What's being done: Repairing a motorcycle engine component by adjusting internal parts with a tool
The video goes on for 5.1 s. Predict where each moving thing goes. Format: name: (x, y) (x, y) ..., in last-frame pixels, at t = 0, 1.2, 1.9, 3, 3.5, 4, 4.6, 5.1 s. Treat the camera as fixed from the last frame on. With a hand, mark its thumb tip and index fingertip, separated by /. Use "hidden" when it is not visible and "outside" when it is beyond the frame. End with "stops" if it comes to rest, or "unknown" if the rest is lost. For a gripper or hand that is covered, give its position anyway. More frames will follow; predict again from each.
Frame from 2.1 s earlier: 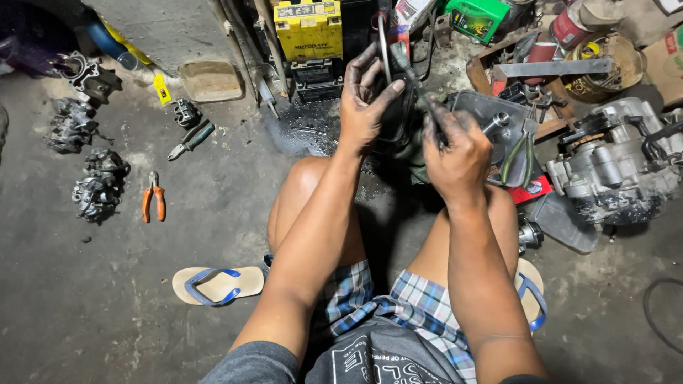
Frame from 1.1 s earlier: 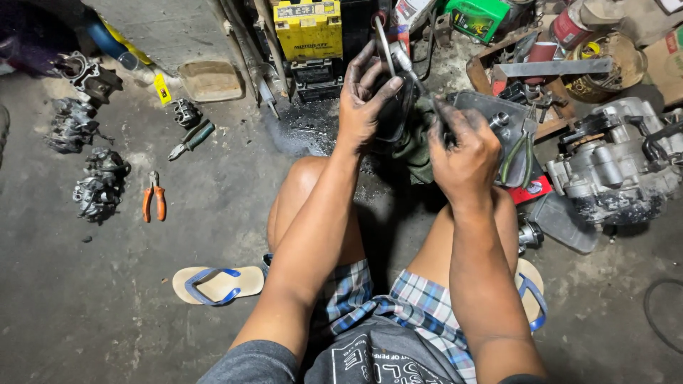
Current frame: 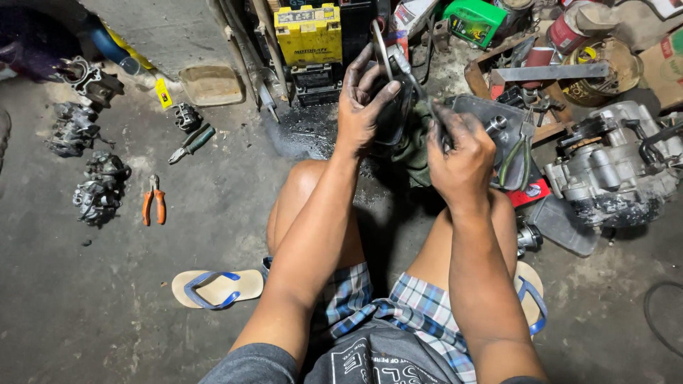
round metal pulley disc with hub: (385, 54) (381, 60) (376, 63) (366, 61) (369, 65) (375, 67) (379, 63) (390, 60)
dark cleaning toothbrush: (423, 94) (417, 109) (417, 112) (416, 99) (422, 96) stops
left hand: (395, 91)/(371, 48) (391, 88)/(368, 48) (386, 83)/(364, 62) (374, 72)/(359, 64) (375, 76)/(387, 69) (388, 87)/(369, 57) (390, 89)/(377, 62) (409, 102)/(376, 47)

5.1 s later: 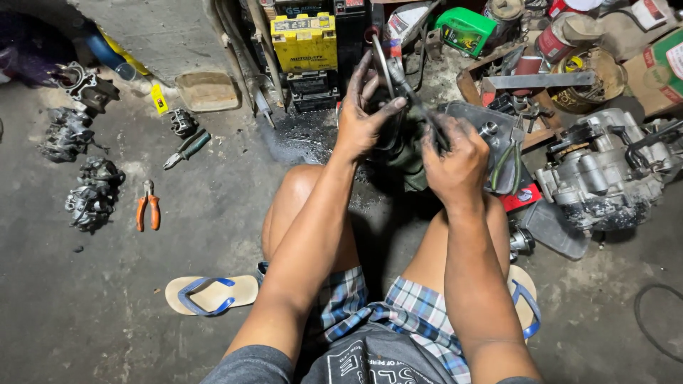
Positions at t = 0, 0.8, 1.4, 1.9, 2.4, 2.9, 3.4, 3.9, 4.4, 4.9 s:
round metal pulley disc with hub: (384, 67) (378, 68) (376, 68) (372, 72) (370, 69) (363, 70) (365, 70) (369, 77) (367, 80) (367, 71)
dark cleaning toothbrush: (417, 103) (417, 103) (413, 109) (408, 113) (407, 114) (407, 114) (406, 117) (405, 116) (406, 112) (407, 110)
left hand: (402, 108)/(370, 55) (378, 85)/(367, 57) (386, 96)/(362, 62) (368, 81)/(366, 61) (373, 93)/(357, 60) (365, 89)/(360, 66) (369, 89)/(360, 65) (358, 81)/(364, 64) (340, 75)/(365, 70) (339, 71)/(376, 63)
right hand: (429, 134)/(433, 115) (432, 135)/(433, 112) (427, 137)/(428, 119) (422, 142)/(425, 120) (422, 141)/(424, 118) (422, 143)/(424, 121) (421, 140)/(423, 123) (421, 142)/(422, 123) (423, 138)/(425, 119) (423, 134)/(424, 115)

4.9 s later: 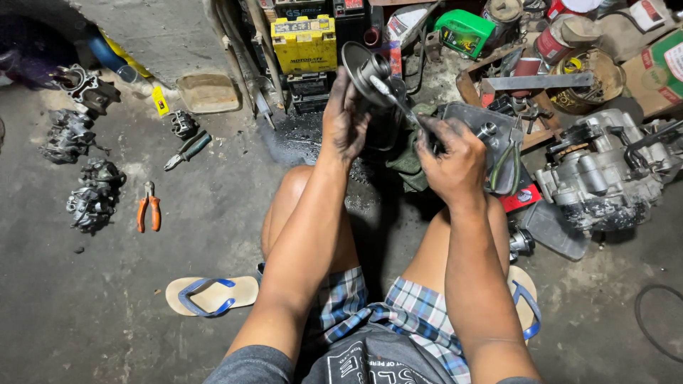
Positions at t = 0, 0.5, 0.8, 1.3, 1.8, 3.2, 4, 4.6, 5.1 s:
left hand: (340, 73)/(376, 65) (379, 97)/(361, 58) (365, 81)/(362, 64) (382, 94)/(359, 57) (379, 96)/(357, 59) (378, 94)/(357, 63) (350, 78)/(374, 77) (341, 72)/(358, 78) (371, 89)/(363, 67)

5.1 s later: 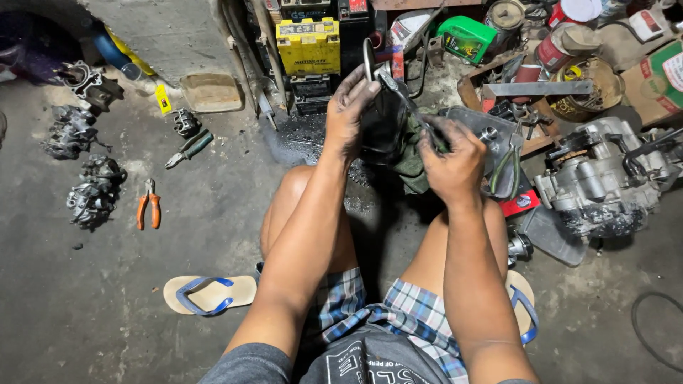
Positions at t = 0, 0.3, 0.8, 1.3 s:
round metal pulley disc with hub: (371, 66) (369, 83) (374, 89) (375, 83)
dark cleaning toothbrush: (412, 110) (400, 124) (405, 117) (411, 111)
left hand: (374, 91)/(365, 69) (348, 76)/(364, 81) (350, 76)/(367, 77) (363, 81)/(366, 74)
right hand: (426, 137)/(427, 118) (414, 143)/(414, 127) (420, 140)/(423, 124) (424, 135)/(426, 120)

